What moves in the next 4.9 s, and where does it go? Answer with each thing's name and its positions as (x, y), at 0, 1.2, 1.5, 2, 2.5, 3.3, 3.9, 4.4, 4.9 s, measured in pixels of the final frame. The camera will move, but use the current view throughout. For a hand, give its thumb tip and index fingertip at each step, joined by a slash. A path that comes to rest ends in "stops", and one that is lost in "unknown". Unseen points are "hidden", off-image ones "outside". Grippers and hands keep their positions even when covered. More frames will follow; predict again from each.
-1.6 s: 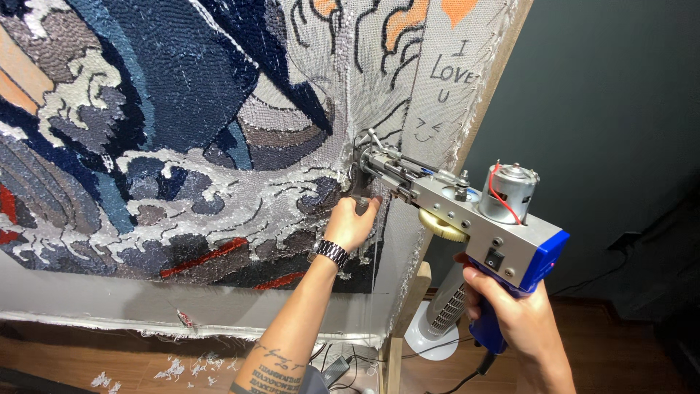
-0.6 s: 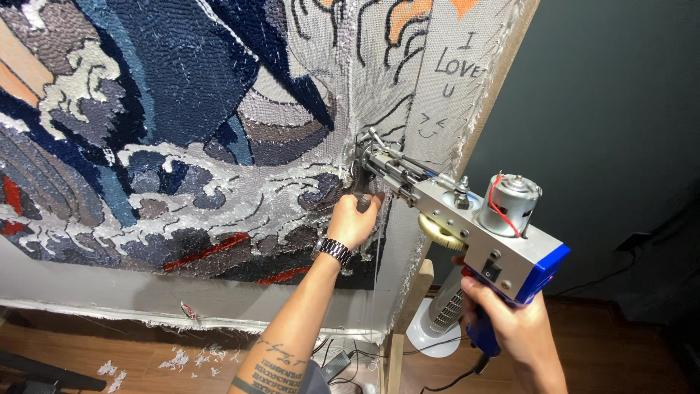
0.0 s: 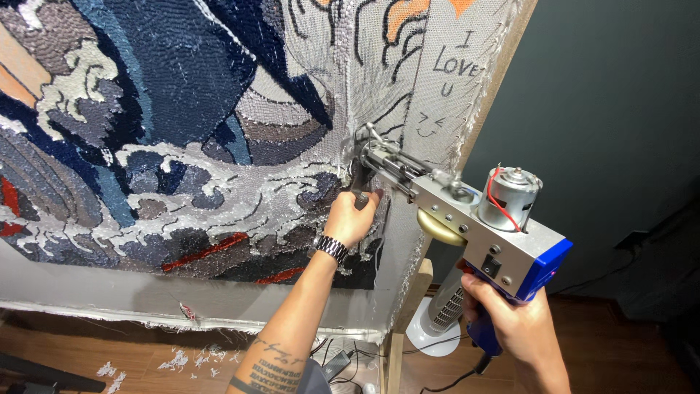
blue and silver tufting gun: (480, 232) (496, 215) (509, 222) (557, 237) (562, 248) (530, 239) (512, 230) (476, 221) (481, 219)
left hand: (377, 193)/(367, 216) (386, 173)/(374, 195) (395, 183)/(402, 189) (411, 200)/(411, 208) (408, 228)/(405, 233) (397, 233)/(395, 239) (397, 232)/(394, 235) (388, 201)/(388, 212) (376, 194)/(369, 217)
right hand: (467, 278)/(462, 273) (480, 259)/(472, 243) (495, 268)/(486, 247) (537, 286)/(520, 260) (548, 304)/(524, 276) (518, 288)/(521, 278) (505, 277)/(493, 262) (472, 275)/(476, 282) (470, 266)/(463, 267)

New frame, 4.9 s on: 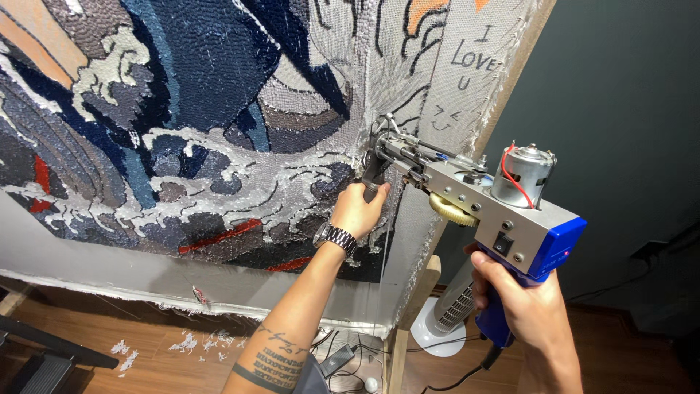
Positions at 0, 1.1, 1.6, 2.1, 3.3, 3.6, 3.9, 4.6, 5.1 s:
blue and silver tufting gun: (491, 212) (506, 222) (499, 242) (529, 233) (525, 222) (515, 216) (513, 219) (492, 207) (498, 214)
left hand: (388, 186)/(379, 208) (402, 193)/(399, 190) (404, 195)/(402, 191) (412, 196)/(415, 187) (407, 194)/(412, 198) (405, 193)/(409, 205) (407, 192)/(411, 199) (397, 184)/(400, 196) (391, 189)/(388, 213)
right hand: (477, 256)/(471, 257) (494, 267)/(500, 270) (487, 280)/(496, 294) (517, 272)/(508, 261) (510, 267)/(521, 261) (505, 262)/(512, 256) (507, 266)/(520, 261) (483, 250)/(495, 257) (481, 257)/(478, 254)

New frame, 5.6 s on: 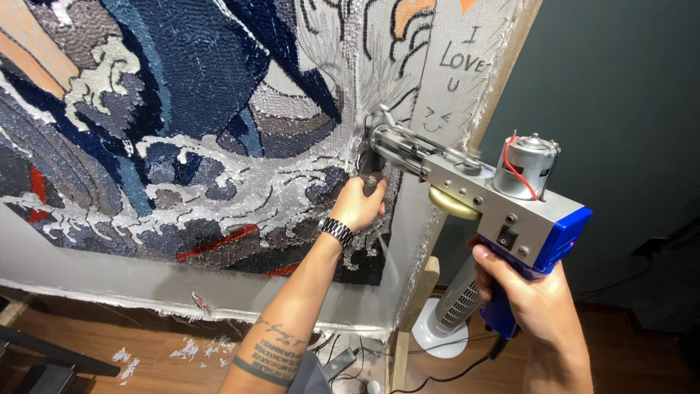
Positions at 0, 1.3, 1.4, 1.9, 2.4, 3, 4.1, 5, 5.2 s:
blue and silver tufting gun: (493, 207) (539, 211) (559, 221) (554, 232) (523, 215) (503, 209) (495, 204) (540, 208) (567, 219)
left hand: (384, 181)/(382, 209) (410, 180)/(421, 189) (416, 187)/(428, 194) (415, 208)/(426, 216) (408, 213)/(417, 220) (417, 202)/(401, 216) (390, 182)/(383, 199) (411, 187)/(421, 187) (426, 189)/(429, 195)
right hand: (478, 250)/(480, 251) (519, 258)/(525, 257) (536, 268)/(538, 263) (533, 281)/(537, 280) (506, 267)/(507, 258) (494, 261)/(501, 269) (481, 253)/(480, 248) (520, 258)/(527, 250) (545, 267)/(542, 242)

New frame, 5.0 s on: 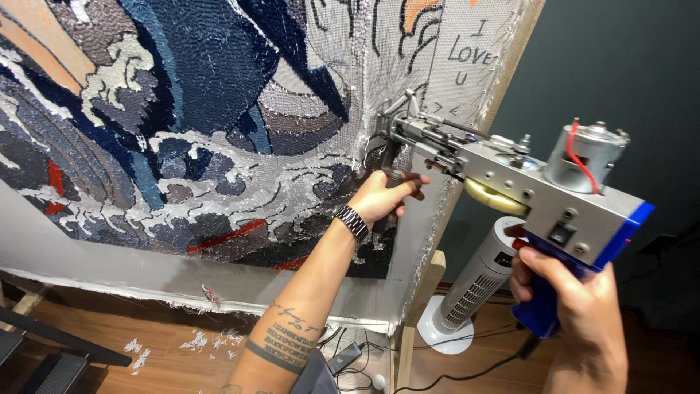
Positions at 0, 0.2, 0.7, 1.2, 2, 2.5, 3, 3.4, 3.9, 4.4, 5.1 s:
blue and silver tufting gun: (546, 202) (573, 213) (561, 213) (600, 231) (594, 237) (557, 213) (539, 200) (509, 190) (504, 197) (512, 188) (531, 184)
left hand: (417, 181)/(427, 181) (432, 183)/(434, 189) (429, 174)/(431, 174) (447, 207)/(448, 210) (435, 218)/(430, 224) (428, 223)/(422, 224) (427, 217)/(429, 220) (424, 191)/(416, 209) (407, 186)/(413, 184) (405, 181)/(411, 180) (415, 167)/(418, 174)
right hand: (525, 251)/(532, 243) (549, 260)/(547, 236) (539, 263)/(541, 248) (576, 280)/(558, 252) (572, 286)/(554, 256) (544, 266)/(535, 251) (531, 250)/(526, 242) (503, 241)/(501, 238) (496, 247)/(488, 241) (498, 240)/(496, 236) (514, 235)/(511, 221)

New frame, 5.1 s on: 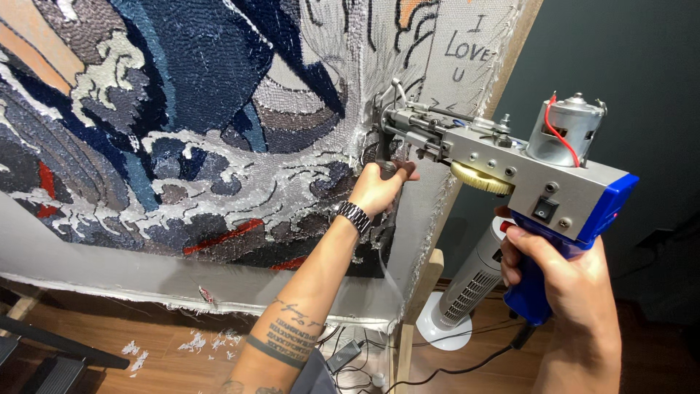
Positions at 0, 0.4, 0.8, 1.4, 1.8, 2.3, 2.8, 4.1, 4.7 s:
blue and silver tufting gun: (528, 178) (591, 204) (587, 217) (546, 199) (534, 193) (500, 187) (510, 191) (541, 185) (586, 198)
left hand: (411, 164)/(415, 170) (426, 175)/(439, 181) (427, 199)/(437, 208) (427, 198)/(423, 210) (425, 192)/(422, 205) (410, 180)/(409, 189) (399, 182)/(395, 201) (410, 171)/(413, 177) (428, 168)/(437, 180)
right hand: (511, 230)/(508, 216) (566, 259)/(564, 249) (567, 271)/(564, 242) (537, 251)/(535, 244) (525, 245)/(524, 242) (492, 239)/(497, 237) (497, 242)/(487, 239) (526, 238)/(530, 223) (567, 255)/(559, 234)

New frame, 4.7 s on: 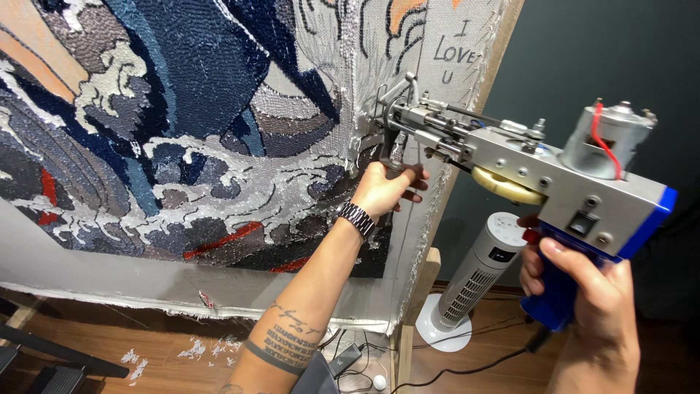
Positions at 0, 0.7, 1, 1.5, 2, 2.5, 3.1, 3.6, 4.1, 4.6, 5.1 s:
blue and silver tufting gun: (565, 190) (543, 199) (526, 194) (514, 184) (481, 190) (496, 189) (504, 189) (511, 185) (517, 179) (512, 182) (520, 187)
left hand: (419, 167)/(428, 178) (417, 203)/(423, 212) (420, 198)/(418, 213) (416, 188)/(416, 205) (408, 181)/(398, 200) (394, 178)/(387, 197) (395, 179)/(389, 199) (400, 171)/(392, 194) (400, 164)/(396, 188) (405, 165)/(411, 171) (410, 168)/(418, 175)
right hand: (548, 243)/(541, 224) (535, 253)/(529, 241) (520, 245)/(517, 240) (507, 234)/(499, 228) (479, 238)/(481, 242) (482, 231)/(483, 237) (488, 230)/(483, 230) (495, 226)/(484, 231) (499, 221)/(497, 226) (494, 223)/(491, 227) (504, 227)/(502, 230)

